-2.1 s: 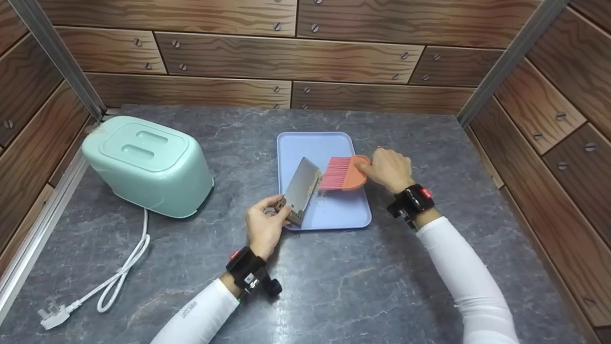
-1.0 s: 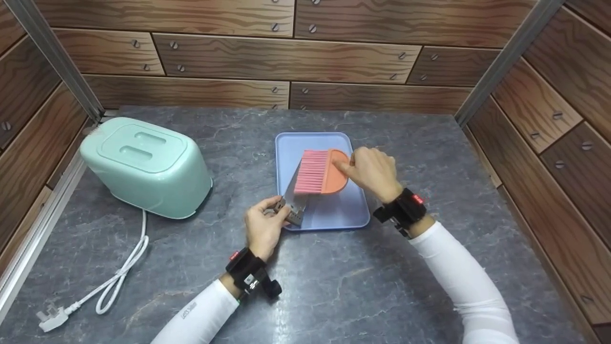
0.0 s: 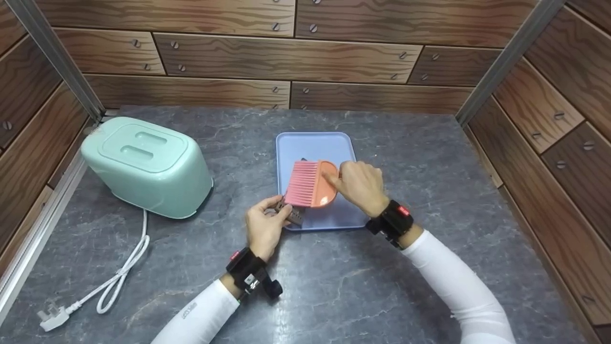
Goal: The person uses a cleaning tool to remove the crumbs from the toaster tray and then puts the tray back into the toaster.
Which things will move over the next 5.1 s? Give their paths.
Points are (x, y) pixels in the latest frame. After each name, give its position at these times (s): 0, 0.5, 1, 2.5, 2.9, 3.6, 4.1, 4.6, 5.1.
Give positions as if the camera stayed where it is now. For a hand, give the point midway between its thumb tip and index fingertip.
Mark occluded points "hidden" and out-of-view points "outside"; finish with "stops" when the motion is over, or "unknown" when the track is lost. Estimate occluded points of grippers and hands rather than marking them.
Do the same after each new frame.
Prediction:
orange hand brush with pink bristles: (313, 184) (322, 189) (330, 187) (329, 164) (322, 169) (321, 176) (332, 180) (340, 180) (347, 172)
metal toaster crumb tray: (294, 211) (293, 191) (297, 190) (299, 192) (298, 195) (295, 196) (298, 188) stops
right hand: (342, 183) (351, 188) (358, 186) (358, 168) (352, 172) (351, 177) (360, 179) (368, 178) (376, 174)

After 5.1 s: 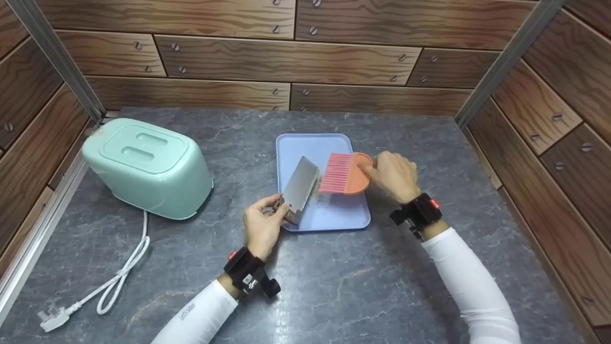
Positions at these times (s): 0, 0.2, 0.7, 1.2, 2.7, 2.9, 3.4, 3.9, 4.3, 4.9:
orange hand brush with pink bristles: (347, 173) (347, 169) (331, 177) (325, 187) (339, 172) (341, 169) (345, 162) (342, 150) (332, 152) (333, 159)
right hand: (376, 175) (376, 171) (359, 173) (352, 181) (366, 171) (367, 170) (372, 164) (371, 155) (361, 155) (361, 160)

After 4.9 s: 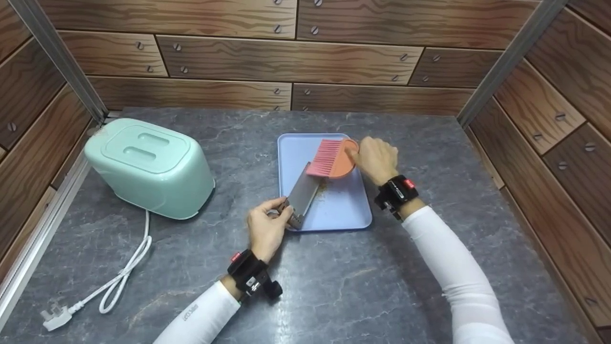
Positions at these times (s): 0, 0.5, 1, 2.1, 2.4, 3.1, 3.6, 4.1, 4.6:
orange hand brush with pink bristles: (334, 159) (337, 163) (342, 165) (337, 155) (329, 163) (322, 180) (332, 187) (341, 176) (326, 178)
right hand: (363, 159) (365, 162) (371, 164) (368, 159) (360, 166) (351, 184) (362, 188) (371, 178) (357, 178)

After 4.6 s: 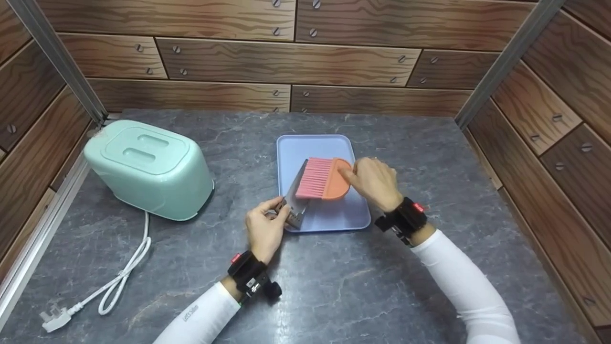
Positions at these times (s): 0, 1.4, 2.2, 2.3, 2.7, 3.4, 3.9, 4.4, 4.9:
orange hand brush with pink bristles: (325, 179) (324, 201) (334, 187) (331, 184) (317, 185) (309, 184) (311, 179) (318, 173) (324, 165)
metal toaster crumb tray: (294, 196) (296, 194) (299, 195) (299, 196) (296, 204) (293, 209) (295, 206) (298, 201) (301, 198)
right hand: (356, 179) (354, 198) (362, 184) (359, 180) (344, 175) (332, 173) (334, 168) (341, 162) (346, 156)

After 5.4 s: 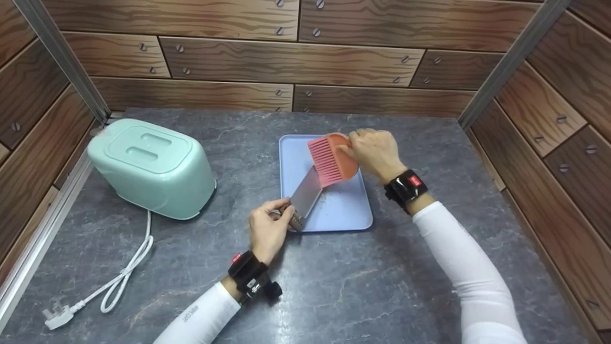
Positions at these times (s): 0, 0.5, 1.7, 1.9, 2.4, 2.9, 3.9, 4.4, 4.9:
orange hand brush with pink bristles: (333, 159) (337, 158) (337, 152) (336, 156) (338, 161) (342, 158) (338, 162) (336, 165) (341, 172)
right hand: (356, 152) (359, 151) (360, 148) (359, 150) (360, 155) (366, 153) (367, 164) (366, 167) (371, 171)

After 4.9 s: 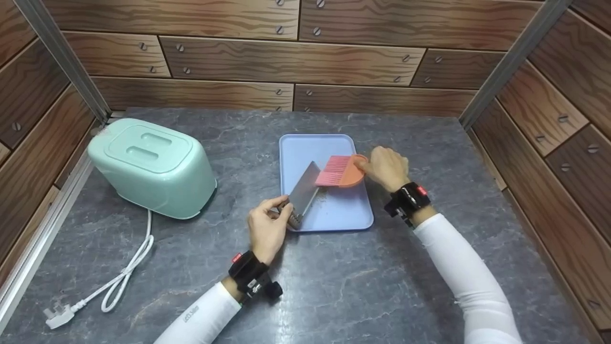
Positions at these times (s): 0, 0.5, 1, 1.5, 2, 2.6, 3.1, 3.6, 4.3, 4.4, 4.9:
orange hand brush with pink bristles: (342, 171) (352, 166) (352, 161) (330, 173) (314, 188) (317, 185) (325, 183) (332, 177) (346, 164) (347, 162) (356, 158)
metal toaster crumb tray: (304, 194) (305, 191) (305, 191) (299, 197) (292, 218) (294, 208) (299, 201) (302, 197) (307, 194) stops
right hand: (371, 170) (381, 167) (380, 161) (357, 168) (340, 180) (343, 179) (352, 178) (358, 172) (370, 161) (371, 160) (383, 161)

